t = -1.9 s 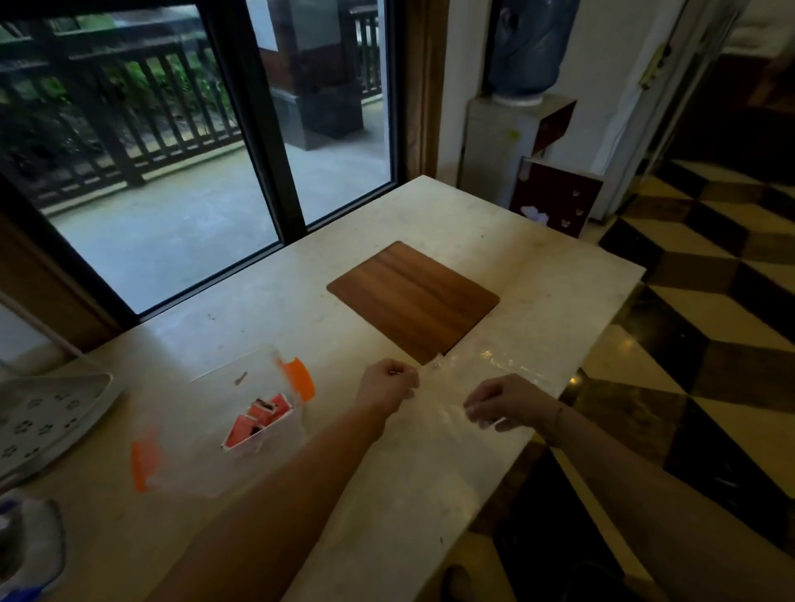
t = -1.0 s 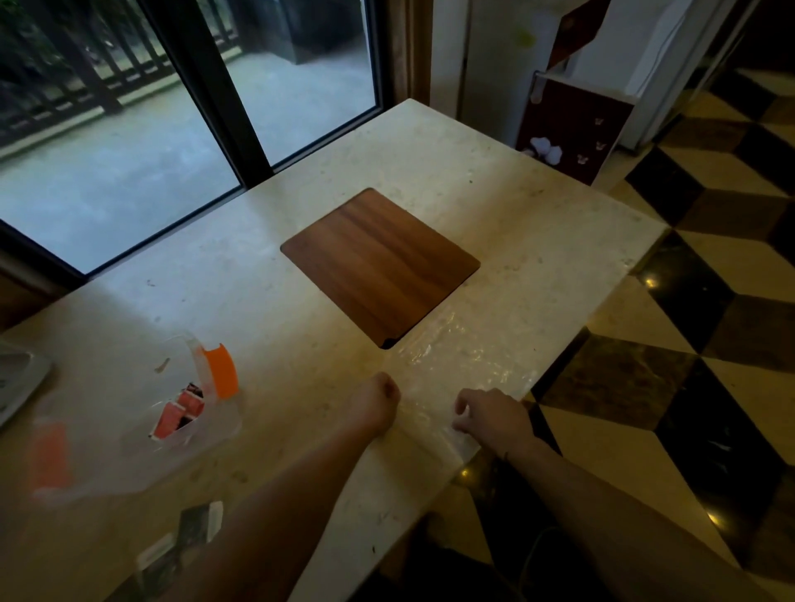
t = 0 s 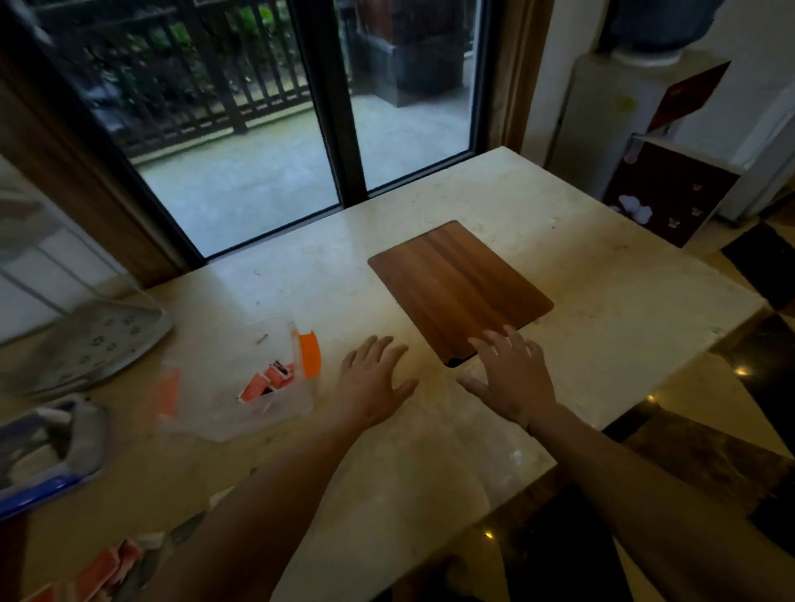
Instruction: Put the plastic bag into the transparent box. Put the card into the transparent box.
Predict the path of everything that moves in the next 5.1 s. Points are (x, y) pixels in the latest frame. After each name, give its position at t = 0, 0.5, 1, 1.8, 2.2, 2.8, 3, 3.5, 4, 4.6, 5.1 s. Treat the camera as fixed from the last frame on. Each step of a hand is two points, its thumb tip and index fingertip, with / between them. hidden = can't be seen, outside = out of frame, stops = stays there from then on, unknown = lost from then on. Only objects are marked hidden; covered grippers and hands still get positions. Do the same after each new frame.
bunch of red playing cards: (43, 593) (43, 593) (43, 593) (43, 593) (43, 593) outside outside outside (92, 600) outside outside
bunch of red playing cards: (127, 559) (127, 559) (127, 559) (127, 559) (127, 559) (117, 571) (117, 574) (122, 561) (154, 558) (135, 568) outside
left hand: (412, 376)/(401, 340) (201, 437)/(177, 393) outside outside outside outside outside outside outside/(46, 574) outside/(37, 596) outside
right hand: (454, 370)/(470, 332) (268, 395)/(275, 336) (20, 582)/(35, 499) (46, 565)/(56, 506) (67, 544)/(75, 497) (62, 585)/(71, 554) (73, 590)/(72, 559) (70, 573)/(78, 555) (104, 563)/(110, 537) (89, 574)/(95, 561) outside/(143, 596)

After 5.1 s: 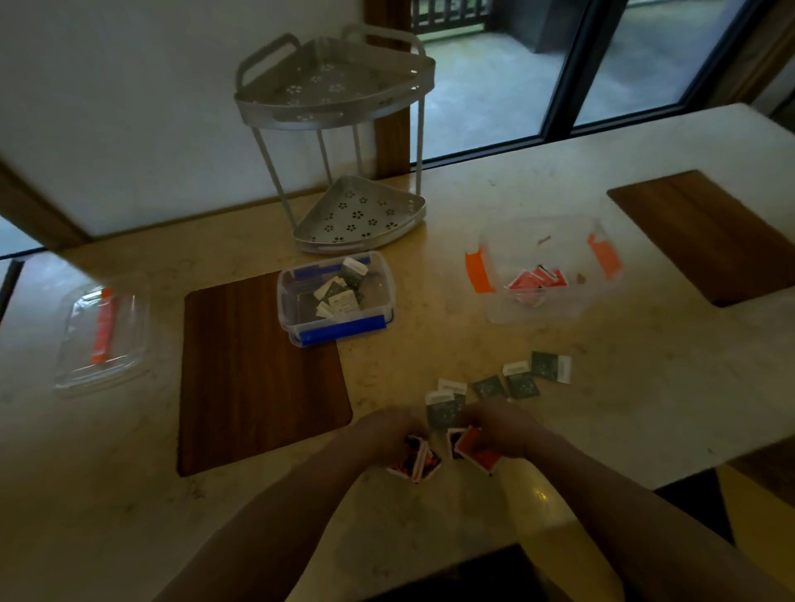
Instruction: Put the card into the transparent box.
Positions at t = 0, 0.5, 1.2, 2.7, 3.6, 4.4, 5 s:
bunch of red playing cards: (416, 458) (416, 461) (492, 315) (516, 289) (522, 285) stops
bunch of red playing cards: (475, 449) (480, 455) (550, 311) (548, 293) (551, 286) (553, 279) (553, 279)
left hand: (400, 445)/(426, 432) (403, 453)/(416, 435) (484, 315)/(487, 300) (513, 272)/(516, 272) (516, 262)/(523, 241) (485, 311)/(487, 303) (446, 404)/(435, 381)
right hand: (469, 440)/(464, 426) (474, 440)/(474, 427) (545, 301)/(547, 291) (554, 266)/(545, 274) (544, 256)/(538, 243) (527, 309)/(533, 300) (551, 366)/(547, 350)

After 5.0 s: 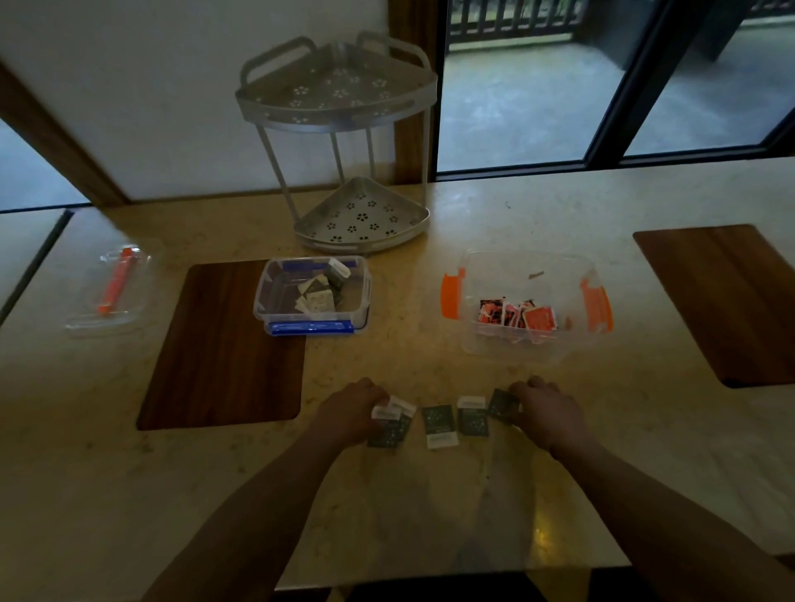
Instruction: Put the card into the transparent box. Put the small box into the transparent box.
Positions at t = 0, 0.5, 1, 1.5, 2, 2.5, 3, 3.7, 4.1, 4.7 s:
bunch of small green and white packets: (390, 425) (392, 426) (399, 422) (405, 422) (443, 429) (439, 432) (421, 428) (301, 313) (264, 292) (299, 299)
bunch of small green and white packets: (504, 406) (504, 407) (468, 416) (474, 417) (496, 413) (496, 414) (473, 406) (358, 311) (329, 285) (328, 301)
left hand: (388, 423)/(387, 397) (391, 426)/(386, 414) (399, 411)/(408, 389) (408, 415)/(410, 399) (440, 420)/(442, 401) (436, 425)/(438, 404) (419, 416)/(422, 397) (300, 309)/(305, 293) (267, 287)/(269, 279) (292, 296)/(306, 283)
right hand: (507, 409)/(510, 391) (507, 408)/(510, 404) (473, 425)/(461, 389) (479, 419)/(475, 399) (501, 411)/(502, 394) (504, 413)/(501, 392) (476, 403)/(471, 385) (358, 308)/(359, 293) (331, 287)/(334, 277) (328, 296)/(328, 289)

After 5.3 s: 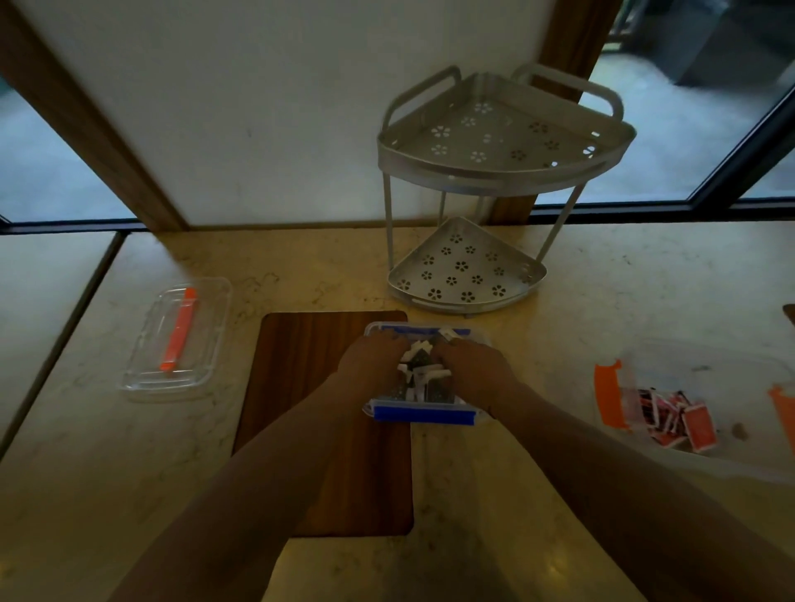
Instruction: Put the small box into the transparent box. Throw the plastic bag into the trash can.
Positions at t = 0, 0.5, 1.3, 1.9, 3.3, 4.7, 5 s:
bunch of small green and white packets: (415, 369) (405, 386) (405, 386) hidden hidden hidden hidden
left hand: (402, 371)/(409, 342) (460, 367)/(448, 296) outside outside outside outside outside
right hand: (438, 371)/(432, 351) (480, 369)/(502, 304) outside outside outside unknown

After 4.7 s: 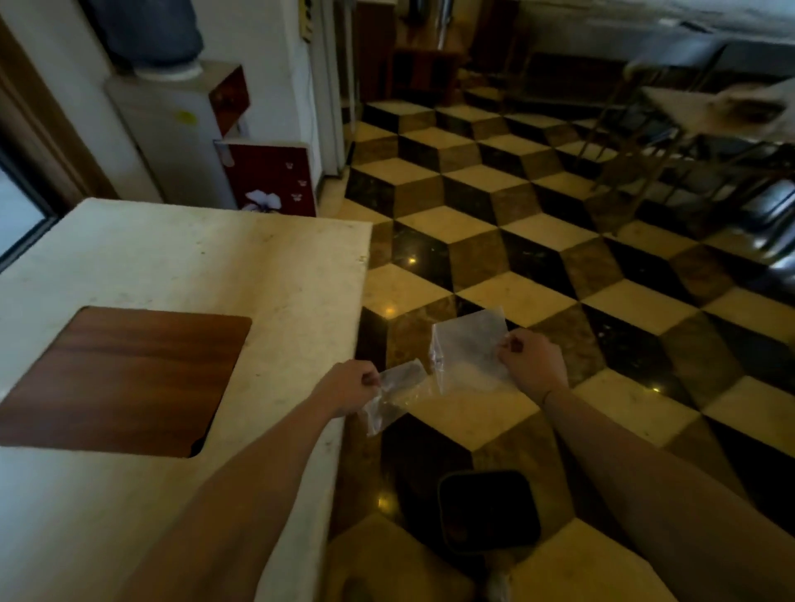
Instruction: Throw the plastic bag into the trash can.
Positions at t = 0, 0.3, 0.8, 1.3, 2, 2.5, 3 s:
small clear plastic bag: (397, 392) (469, 391) (553, 413) (529, 446) (485, 500) (471, 521) hidden
larger clear plastic bag: (471, 353) (551, 365) (638, 400) (587, 454) (510, 496) hidden hidden
left hand: (377, 387)/(375, 390) (456, 387)/(457, 388) (529, 402)/(530, 403) (508, 439)/(509, 446) (470, 492)/(473, 500) (457, 516)/(456, 517) (466, 515)/(460, 504)
right hand: (501, 346)/(498, 349) (582, 358)/(585, 367) (655, 391)/(659, 403) (605, 446)/(611, 458) (521, 488)/(516, 493) (500, 507)/(497, 505) (495, 508)/(499, 486)

